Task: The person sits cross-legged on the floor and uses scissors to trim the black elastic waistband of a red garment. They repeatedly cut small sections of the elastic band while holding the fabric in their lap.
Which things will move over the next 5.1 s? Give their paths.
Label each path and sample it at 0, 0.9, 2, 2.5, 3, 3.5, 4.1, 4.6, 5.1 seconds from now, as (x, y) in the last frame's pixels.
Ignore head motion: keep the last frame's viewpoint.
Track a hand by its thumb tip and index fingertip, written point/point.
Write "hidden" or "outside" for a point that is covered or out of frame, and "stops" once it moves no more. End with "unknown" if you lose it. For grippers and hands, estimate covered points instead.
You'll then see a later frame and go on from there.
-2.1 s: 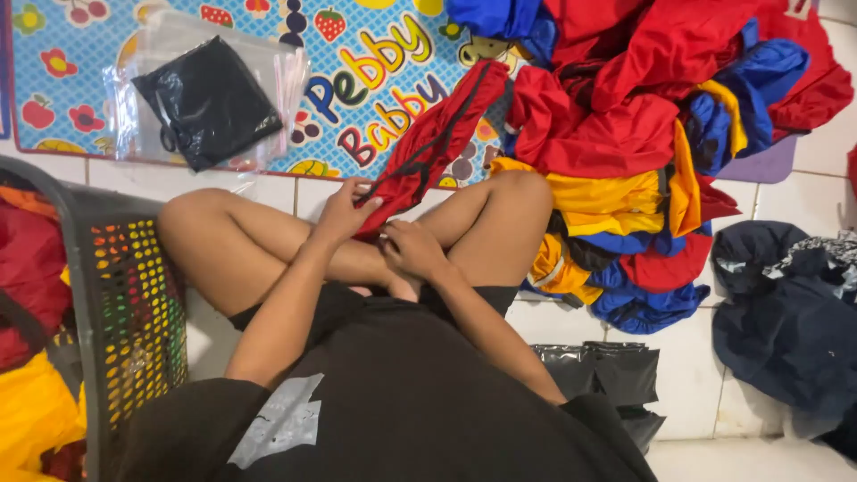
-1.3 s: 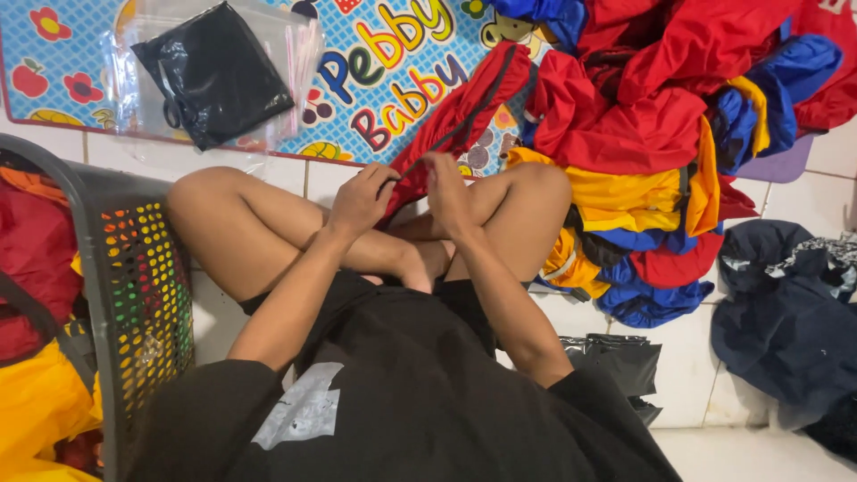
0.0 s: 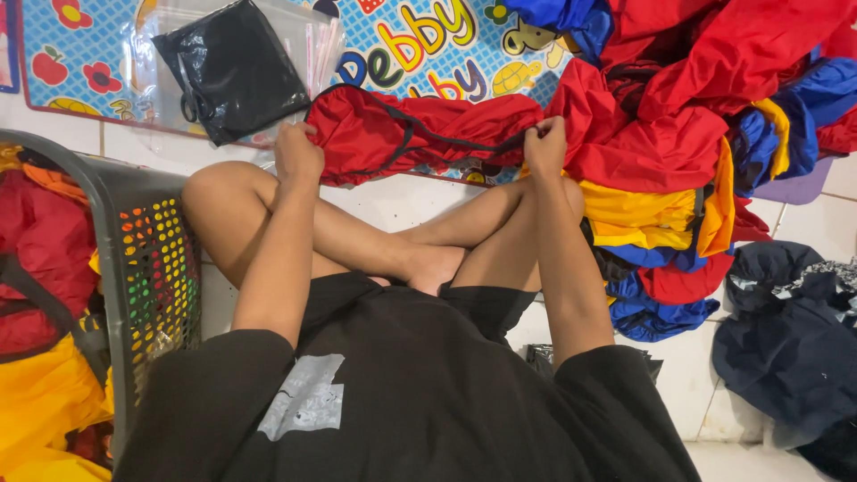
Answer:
red garment with black elastic trim: (422, 131) (457, 131) (433, 188) (465, 138) (453, 158) (449, 139) (456, 154) (459, 115) (462, 177)
left hand: (314, 149)/(313, 138) (289, 117)/(300, 105) (284, 150)/(296, 143) (330, 147)/(320, 144) (340, 149)/(327, 144) (337, 130)/(311, 130) (288, 137)/(287, 131) (308, 157)/(328, 137) (379, 192)/(394, 190)
right hand: (530, 134)/(540, 128) (643, 137)/(654, 129) (595, 260)/(593, 260) (622, 179)/(636, 172) (600, 180)/(607, 184) (611, 172)/(618, 169) (667, 203)/(661, 196) (636, 214)/(628, 193) (523, 203)/(523, 187)

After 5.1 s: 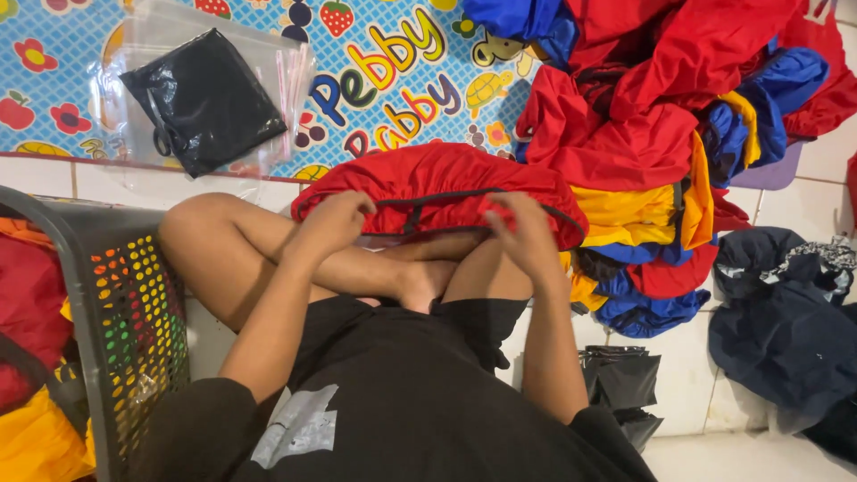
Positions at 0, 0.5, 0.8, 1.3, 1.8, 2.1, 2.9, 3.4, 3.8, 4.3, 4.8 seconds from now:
red garment with black elastic trim: (435, 187) (459, 190) (381, 257) (392, 279) (394, 270) (404, 264) (388, 283) (395, 255) (394, 265) (391, 252) (385, 269)
left hand: (354, 208)/(369, 205) (381, 213)/(386, 210) (399, 228)/(409, 219) (400, 249)/(411, 240) (426, 266)/(397, 232) (425, 259)/(429, 234) (412, 260)/(417, 242) (416, 260)/(419, 242) (416, 259)/(420, 256) (414, 264)/(420, 253) (414, 254)/(418, 240)
right hand: (498, 210)/(497, 193) (423, 217)/(416, 208) (441, 212)/(431, 207) (447, 232)/(435, 229) (442, 236)/(433, 232) (452, 230)/(443, 227) (434, 247)/(431, 230) (450, 238)/(439, 226) (444, 243)/(439, 229) (443, 254)/(445, 228) (424, 254)/(422, 220)

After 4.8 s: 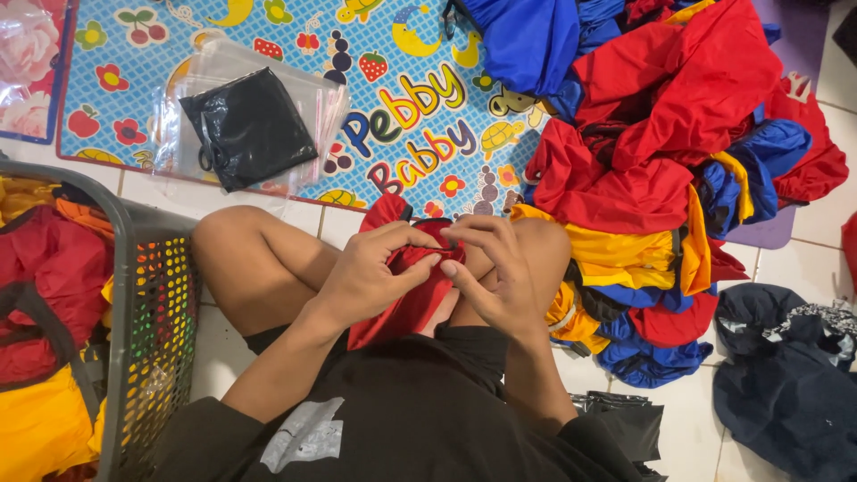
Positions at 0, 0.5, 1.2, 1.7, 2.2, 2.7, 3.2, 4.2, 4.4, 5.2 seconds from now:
red garment with black elastic trim: (406, 274) (405, 248) (411, 255) (413, 255) (406, 246) (409, 272) (410, 268) (424, 243) (406, 255) (400, 256)
black-handled scissors: (205, 143) (205, 143) (205, 143) (205, 143) (205, 143) (205, 143) (205, 143) (238, 162) (281, 135) (438, 228)
left hand: (433, 263)/(438, 250) (431, 264)/(434, 252) (432, 266)/(434, 249) (435, 263)/(442, 256) (441, 261)/(445, 243) (431, 248)/(433, 237) (419, 236)/(421, 234) (369, 209)/(374, 201) (386, 212)/(392, 204) (417, 229)/(414, 214)
right hand: (442, 264)/(441, 233) (455, 248)/(450, 246) (445, 246)/(449, 246) (449, 245)/(448, 245) (453, 239)/(454, 235) (445, 254)/(446, 240) (426, 252)/(425, 246) (273, 167)/(280, 164) (327, 150)/(326, 145) (453, 235)/(457, 230)

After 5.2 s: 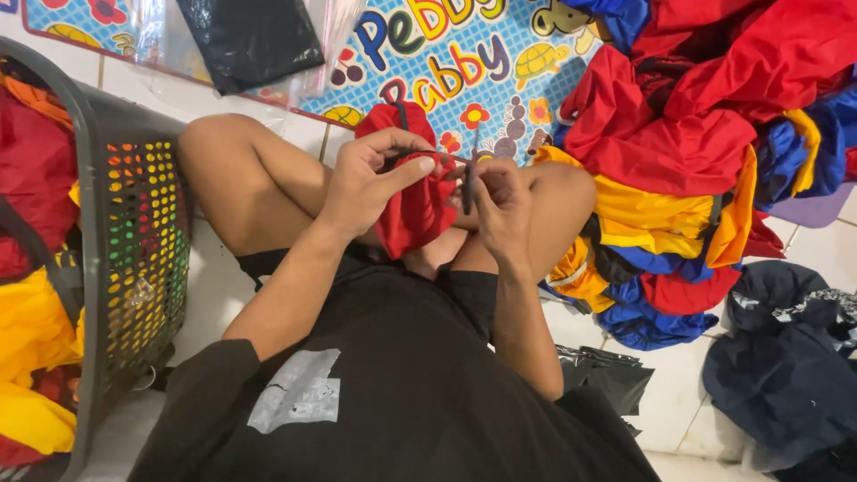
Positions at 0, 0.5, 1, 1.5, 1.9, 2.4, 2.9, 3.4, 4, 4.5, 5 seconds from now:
red garment with black elastic trim: (412, 194) (437, 184) (384, 188) (406, 183) (393, 189) (399, 196) (391, 193) (379, 172) (389, 157) (389, 187) (412, 189)
black-handled scissors: (471, 171) (488, 192) (485, 224) (482, 212) (484, 208) (483, 205) (476, 207) (474, 204) (494, 197) (493, 199) (501, 195)
left hand: (436, 164)/(434, 145) (456, 193)/(458, 176) (436, 202)/(441, 181) (443, 203)/(448, 190) (448, 204)/(451, 192) (448, 201)/(451, 192) (441, 203)/(447, 193) (433, 206)/(441, 194) (441, 197)/(450, 180) (439, 200)/(448, 188) (450, 196)/(465, 118)
right hand: (472, 174)/(478, 169) (490, 197)/(486, 181) (469, 267)/(495, 230) (466, 258)/(491, 227) (474, 248)/(496, 222) (477, 243)/(500, 220) (478, 246)/(495, 228) (478, 240)/(500, 225) (487, 234)/(511, 216) (494, 232)/(515, 217) (500, 235)/(520, 222)

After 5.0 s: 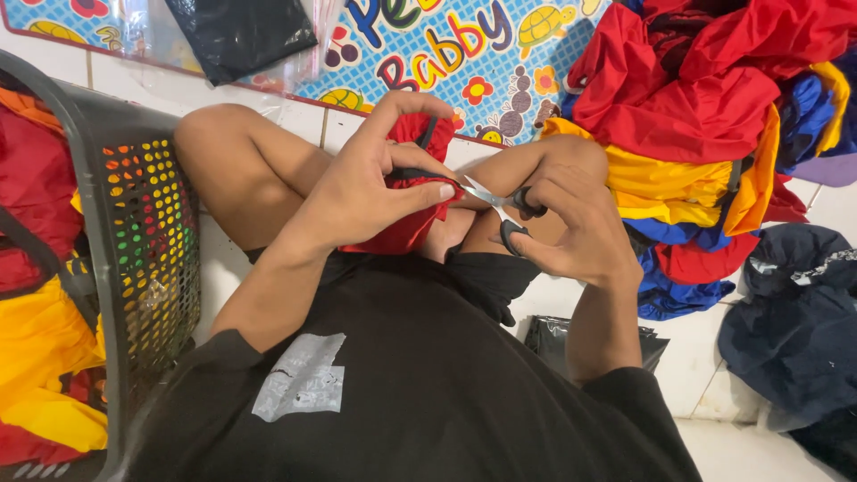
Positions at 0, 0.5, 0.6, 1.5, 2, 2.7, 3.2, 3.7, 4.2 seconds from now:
red garment with black elastic trim: (408, 194) (398, 185) (398, 188) (417, 178) (396, 178) (430, 159) (445, 211) (457, 162) (443, 204)
black-handled scissors: (498, 204) (497, 205) (496, 205) (507, 202) (488, 209) (524, 147) (482, 136) (560, 128) (547, 132)
left hand: (449, 200)/(461, 118) (443, 199)/(444, 190) (442, 197)/(452, 190) (443, 196)/(411, 167) (446, 213)/(425, 182) (427, 179)/(423, 106) (411, 186)/(424, 134) (442, 191)/(445, 189) (440, 191)/(454, 191)
right hand: (504, 234)/(524, 220) (508, 238)/(532, 221) (511, 237)/(532, 219) (505, 232)/(537, 221) (498, 232)/(520, 218) (554, 153)/(521, 159) (485, 158)/(485, 159) (526, 179)/(559, 184) (505, 192)/(544, 200)

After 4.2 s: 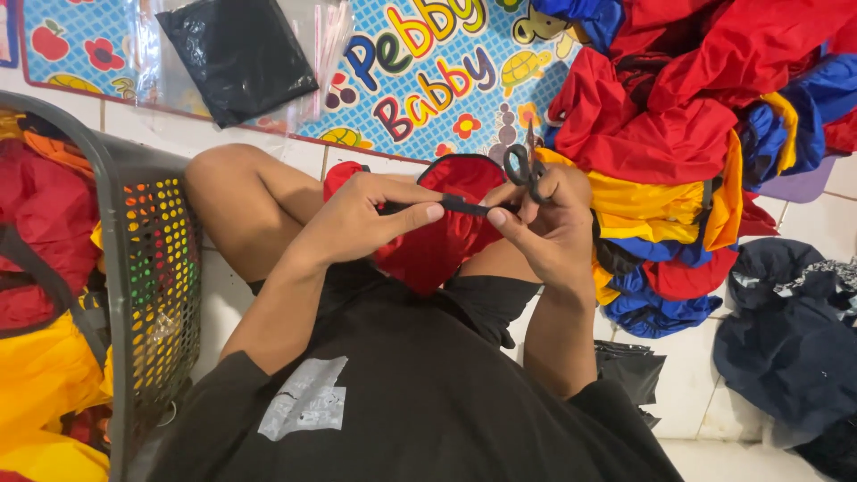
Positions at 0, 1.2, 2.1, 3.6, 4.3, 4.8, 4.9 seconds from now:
red garment with black elastic trim: (435, 225) (448, 206) (429, 223) (435, 188) (442, 205) (409, 160) (409, 162)
black-handled scissors: (528, 158) (510, 166) (565, 159) (525, 171) (522, 208) (472, 235) (470, 233)
left hand: (432, 214)/(445, 213) (457, 204)/(452, 210) (450, 206)/(451, 198) (449, 206)/(451, 197) (446, 211)/(448, 195) (435, 199)/(433, 189) (440, 201)/(436, 189)
right hand: (493, 213)/(528, 220) (472, 204)/(499, 208) (462, 201)/(497, 201) (463, 212)/(494, 221) (489, 215)/(495, 205) (467, 251)/(498, 254) (460, 248)/(491, 250)

